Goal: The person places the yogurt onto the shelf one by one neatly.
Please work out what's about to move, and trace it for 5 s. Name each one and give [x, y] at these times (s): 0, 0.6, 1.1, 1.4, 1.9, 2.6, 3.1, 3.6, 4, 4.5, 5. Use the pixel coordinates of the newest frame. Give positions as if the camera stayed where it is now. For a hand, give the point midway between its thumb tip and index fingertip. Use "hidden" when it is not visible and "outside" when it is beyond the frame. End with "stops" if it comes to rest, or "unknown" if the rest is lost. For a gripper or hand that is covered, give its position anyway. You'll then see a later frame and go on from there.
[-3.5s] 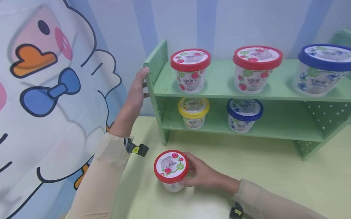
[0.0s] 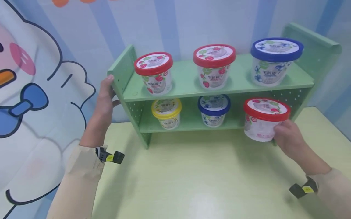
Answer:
red-lidded strawberry yogurt cup: [265, 119] [261, 112] [260, 110] stops
right hand: [261, 116] [257, 113] stops

